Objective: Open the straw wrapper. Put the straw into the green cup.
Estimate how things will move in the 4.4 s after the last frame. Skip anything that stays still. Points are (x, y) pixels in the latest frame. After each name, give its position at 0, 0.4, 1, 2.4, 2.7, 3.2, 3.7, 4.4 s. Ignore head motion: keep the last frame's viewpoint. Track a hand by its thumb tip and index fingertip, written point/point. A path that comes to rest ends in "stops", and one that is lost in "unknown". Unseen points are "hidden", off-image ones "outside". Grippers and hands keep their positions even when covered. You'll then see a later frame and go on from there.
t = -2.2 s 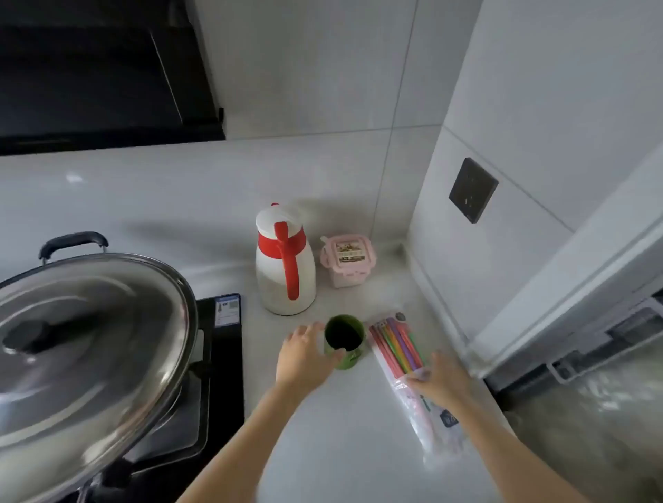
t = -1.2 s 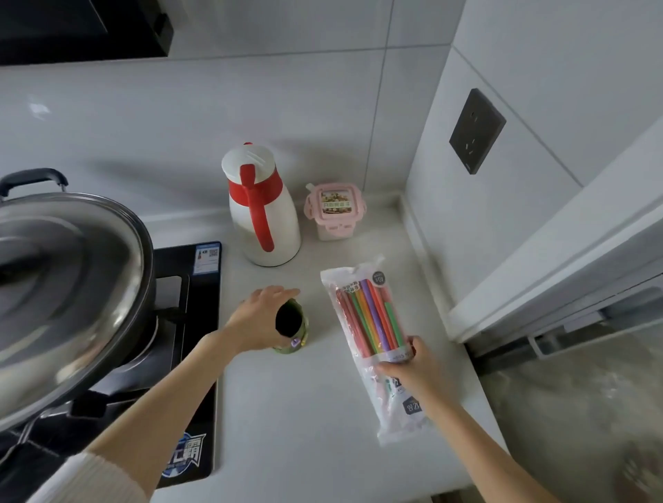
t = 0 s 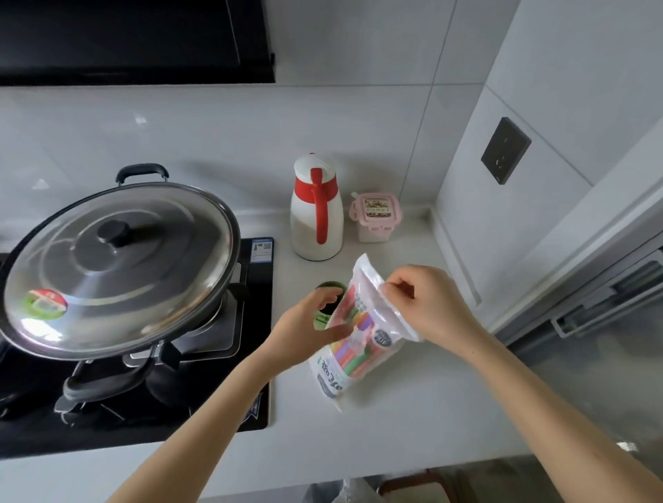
plastic straw package: (357, 332) (354, 356) (363, 349) (361, 353) (357, 357) (360, 355) (374, 359) (396, 361)
left hand: (353, 329)/(343, 292) (358, 354)/(355, 347) (373, 342)/(369, 351) (365, 315)/(366, 320) (354, 317)/(350, 331) (328, 321)/(314, 327) (413, 398)/(372, 273) (420, 386)/(401, 304)
right hand: (386, 284)/(392, 299) (438, 260)/(436, 269) (371, 359)/(374, 347) (370, 329)/(366, 336) (364, 326)/(366, 335) (397, 301)/(411, 314) (395, 319)/(402, 329) (438, 332)/(448, 343)

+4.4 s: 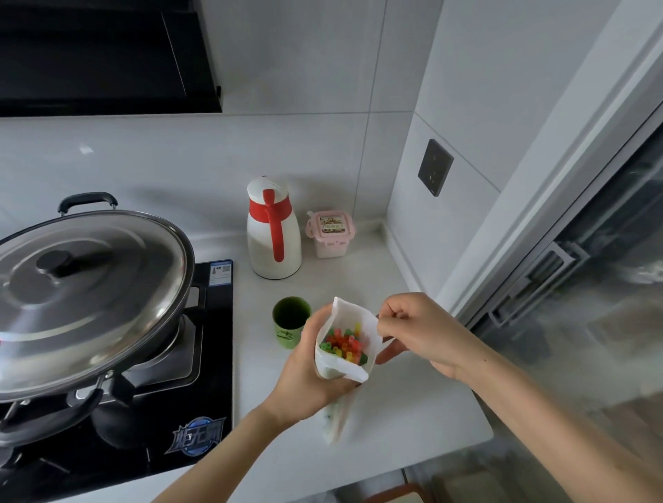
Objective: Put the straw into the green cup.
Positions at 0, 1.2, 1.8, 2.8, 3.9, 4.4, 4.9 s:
plastic straw package: (344, 358) (211, 393) (195, 447) (226, 401) (78, 264) (113, 218) (138, 248)
left hand: (369, 380)/(345, 305) (264, 376)/(263, 313) (268, 404)/(260, 396) (248, 414)/(250, 336) (215, 308)/(260, 276) (209, 273)/(269, 252) (209, 278)/(265, 246)
right hand: (382, 328)/(389, 336) (311, 323)/(306, 324) (283, 330)/(267, 350) (276, 373)/(264, 356) (259, 289)/(229, 314) (247, 289)/(233, 291) (273, 286)/(266, 281)

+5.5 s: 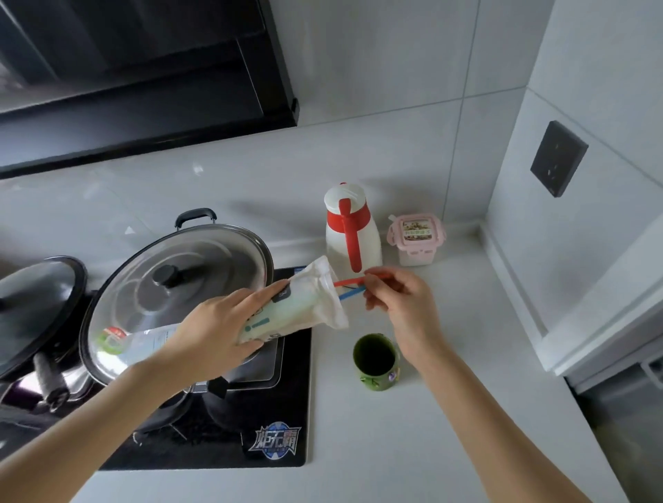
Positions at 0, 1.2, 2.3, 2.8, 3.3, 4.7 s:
plastic straw package: (243, 322) (179, 344) (176, 223) (220, 314) (228, 358) (205, 369)
pair of red and blue straws: (350, 287) (372, 333) (372, 333) (372, 333) (372, 333) hidden
small bunch of green and orange straws: hidden hidden (361, 288) (380, 261) (425, 250) (371, 331)
left hand: (259, 349)/(284, 283) (233, 351)/(272, 302) (255, 274)/(321, 259) (233, 325)/(293, 267) (239, 376)/(273, 311) (227, 382)/(256, 312)
right hand: (366, 278)/(364, 273) (390, 283)/(407, 271) (344, 265)/(330, 260) (372, 239)/(357, 243) (484, 181)/(467, 215) (354, 283)/(363, 277)

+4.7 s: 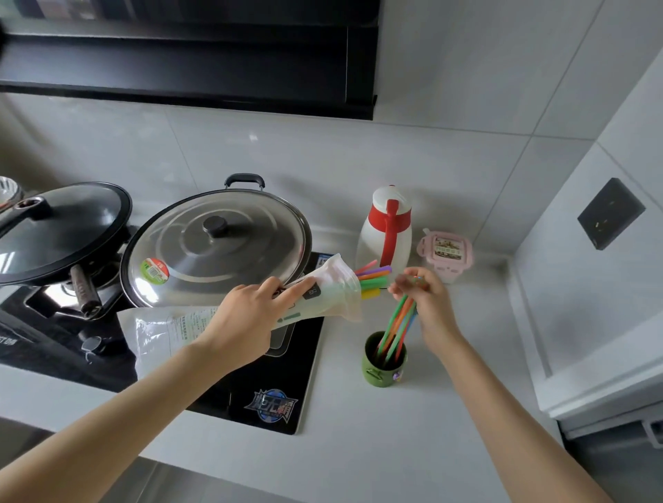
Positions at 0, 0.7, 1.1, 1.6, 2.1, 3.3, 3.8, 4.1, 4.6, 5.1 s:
plastic straw package: (243, 316) (262, 274) (291, 287) (301, 292) (307, 299) (304, 289) (295, 277) (284, 260) (290, 245) (290, 250)
large bunch of multicolored straws: (373, 278) (423, 273) (443, 256) (459, 232) (448, 214) (525, 187) (644, 146) (637, 168) (430, 259) (399, 293)
small bunch of pink and green straws: hidden hidden hidden hidden hidden (416, 203) (401, 198) (387, 181) (401, 181) (397, 183)
left hand: (258, 334)/(302, 278) (278, 287)/(344, 247) (297, 298)/(352, 252) (302, 307)/(349, 254) (327, 310)/(352, 255) (325, 297)/(348, 246) (319, 283)/(345, 234) (309, 257)/(335, 210) (310, 243)/(341, 200) (306, 249)/(337, 204)
right hand: (393, 278)/(399, 275) (425, 253)/(408, 256) (454, 236)/(434, 235) (513, 195)/(492, 206) (478, 164)/(467, 181) (615, 110)/(592, 143) outside outside (424, 223)/(429, 256) (393, 269)/(400, 289)

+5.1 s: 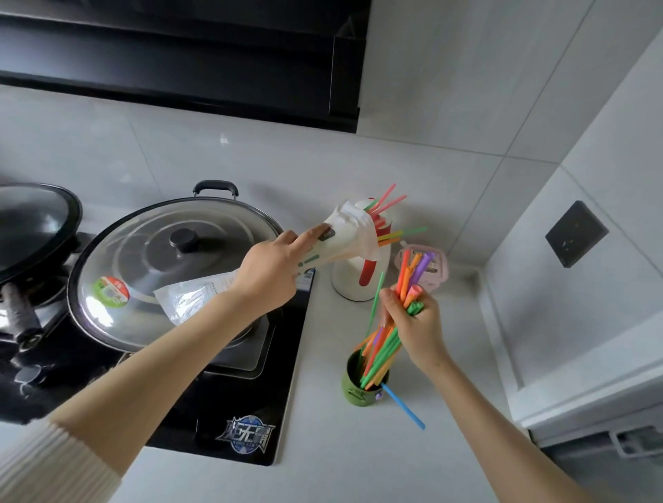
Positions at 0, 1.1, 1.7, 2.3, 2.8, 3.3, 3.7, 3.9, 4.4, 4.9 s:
plastic straw package: (271, 270) (273, 280) (280, 280) (289, 277) (308, 292) (282, 293) (251, 279) (248, 284) (254, 295) (272, 288)
large bunch of multicolored straws: (394, 322) (384, 322) (385, 344) (396, 350) stops
small bunch of pink and green straws: (385, 201) (386, 212) (396, 214) (418, 224) (467, 271) (503, 288) (550, 311) (475, 330) (399, 342) (408, 353)
small bunch of pink, yellow and orange straws: hidden hidden hidden hidden hidden (404, 299) (371, 272) (368, 275) (373, 290) (396, 293)
left hand: (289, 268)/(323, 222) (288, 281)/(322, 232) (298, 283)/(334, 236) (306, 286)/(346, 242) (307, 294)/(368, 264) (285, 298)/(341, 262) (269, 287)/(314, 248) (263, 291)/(311, 252) (258, 295)/(311, 259) (275, 290)/(333, 257)
right hand: (381, 290)/(389, 312) (373, 284)/(377, 295) (382, 300)/(387, 292) (451, 285)/(445, 271) (455, 240)/(432, 250) (586, 255)/(577, 293) outside/(643, 320) (539, 254)/(514, 308) (406, 273)/(407, 287) (423, 268)/(415, 259)

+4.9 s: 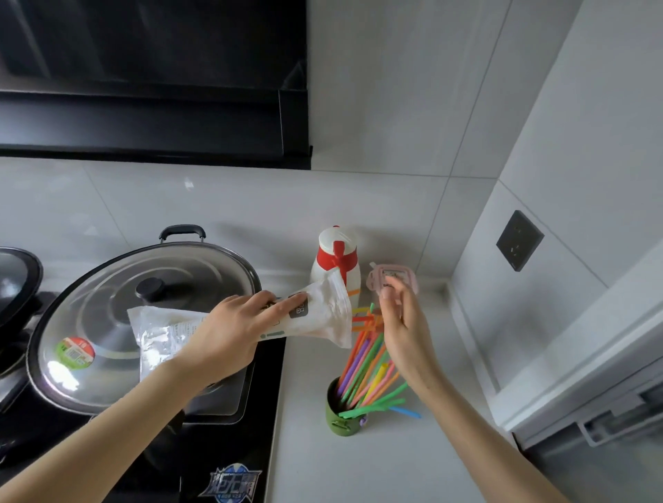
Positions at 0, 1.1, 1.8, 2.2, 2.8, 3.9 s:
plastic straw package: (240, 327) (269, 323) (250, 324) (220, 330) (222, 337) (213, 308)
small bunch of pink, yellow and orange straws: (362, 315) (422, 297) (456, 296) (426, 325) (358, 357) hidden
left hand: (245, 328)/(297, 289) (268, 331)/(319, 289) (253, 332)/(305, 290) (229, 331)/(281, 292) (226, 336)/(278, 296) (230, 315)/(276, 273)
right hand: (382, 289)/(375, 281) (478, 253)/(451, 270) (503, 253)/(494, 293) (445, 255)/(448, 292) (347, 300)/(353, 318) (330, 361)/(333, 374)

